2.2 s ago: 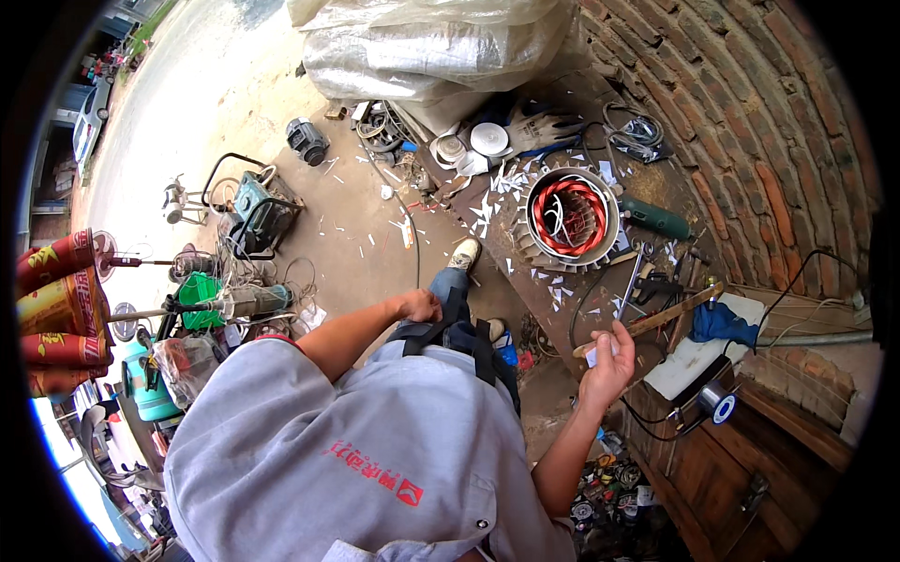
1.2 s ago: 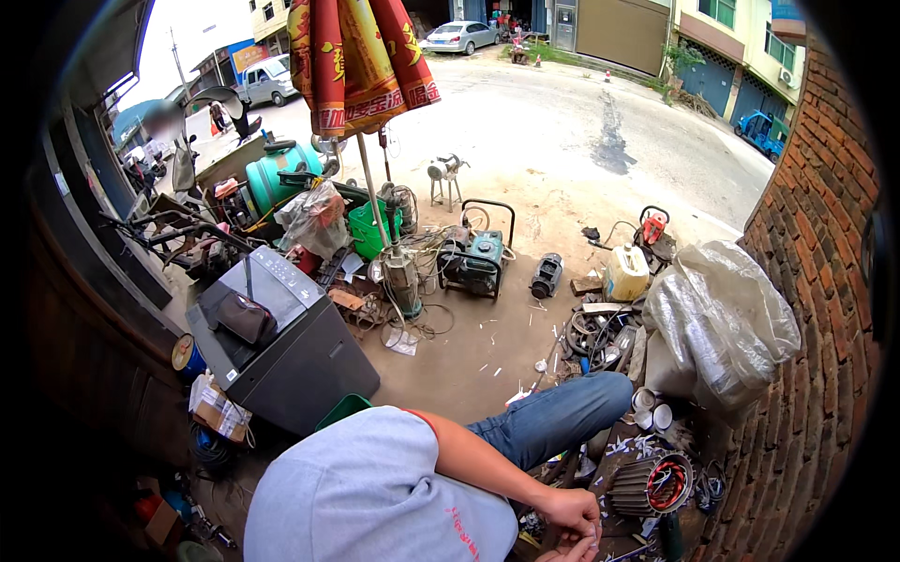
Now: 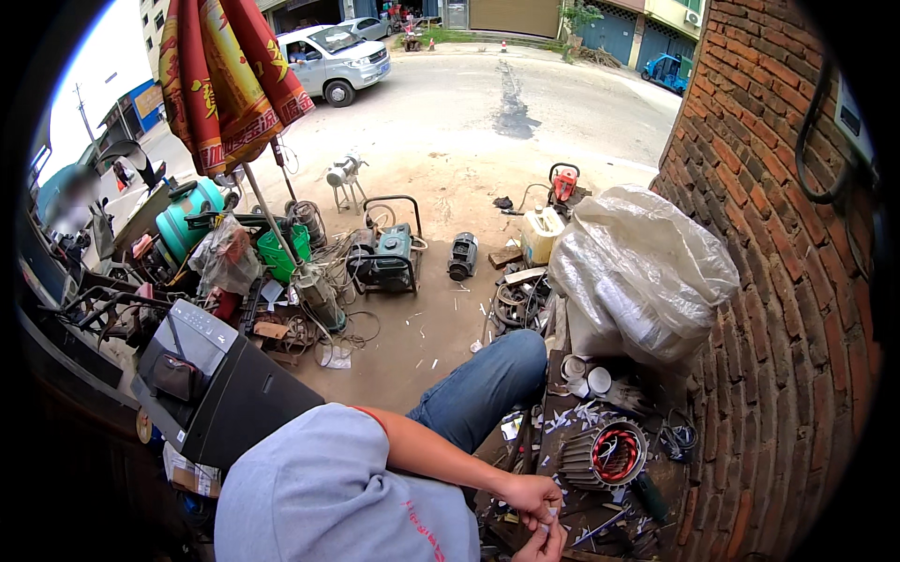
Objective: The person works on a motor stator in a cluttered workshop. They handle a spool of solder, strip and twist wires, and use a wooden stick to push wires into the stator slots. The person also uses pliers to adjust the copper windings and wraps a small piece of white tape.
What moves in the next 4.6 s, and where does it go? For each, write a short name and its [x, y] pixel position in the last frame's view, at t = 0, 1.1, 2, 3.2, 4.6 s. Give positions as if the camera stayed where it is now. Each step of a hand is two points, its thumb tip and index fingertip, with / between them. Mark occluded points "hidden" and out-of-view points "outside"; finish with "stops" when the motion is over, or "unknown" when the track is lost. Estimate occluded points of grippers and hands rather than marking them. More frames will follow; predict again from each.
small piece of white tape: [551, 516] [517, 526] hidden [594, 534] [581, 534]
left hand: [557, 520]/[547, 524] [518, 524]/[518, 517] [536, 542]/[539, 535] [584, 525]/[584, 526] [574, 522]/[585, 518]
right hand: [545, 517]/[554, 510] [525, 516]/[527, 519] [551, 542]/[554, 543] [592, 540]/[607, 534] [575, 537]/[590, 530]

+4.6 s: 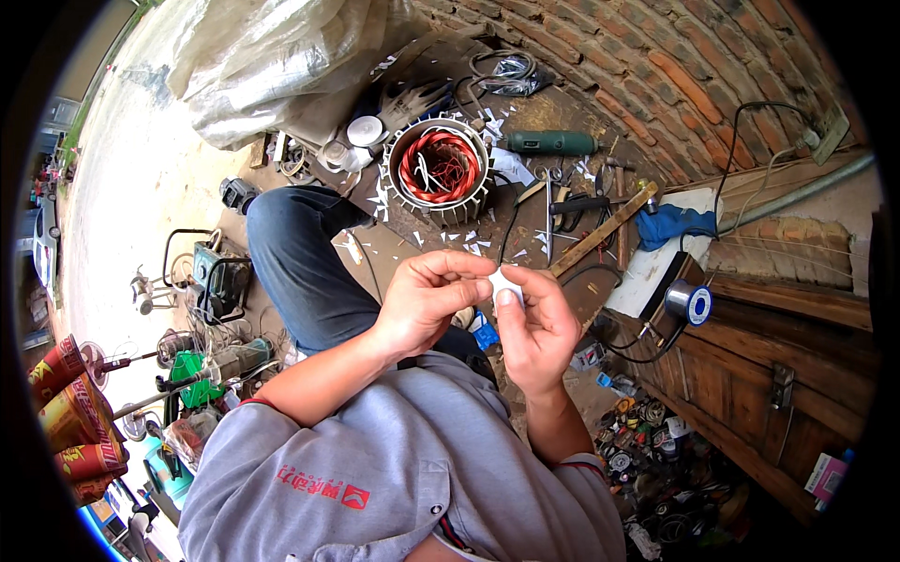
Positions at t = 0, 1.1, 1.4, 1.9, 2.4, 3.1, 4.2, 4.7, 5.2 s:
small piece of white tape: [505, 287] [492, 280] [489, 291] [476, 287] [468, 278] [466, 302] [446, 286] [441, 286] [434, 284]
left hand: [477, 286]/[487, 266] [483, 285]/[486, 259] [478, 293]/[484, 264] [462, 280]/[468, 254] [469, 288]/[477, 283] [453, 303]/[463, 294] [443, 292]/[454, 288] [440, 291]/[449, 288] [434, 291]/[443, 288]
right hand: [505, 296]/[506, 273] [502, 284]/[508, 268] [501, 293]/[504, 280] [507, 285]/[513, 282] [490, 287]/[495, 275] [479, 301]/[484, 293] [469, 293]/[469, 285] [465, 292]/[464, 283] [456, 291]/[455, 286]

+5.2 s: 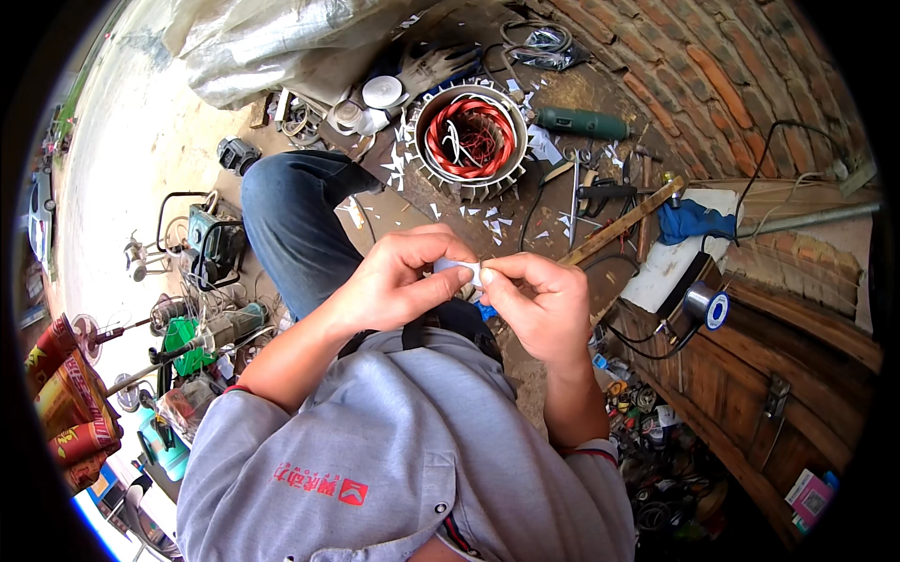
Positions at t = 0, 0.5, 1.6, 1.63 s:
left hand: [464, 278]/[473, 274] [459, 277]/[466, 273] [481, 260]/[487, 259] [479, 262]/[485, 261]

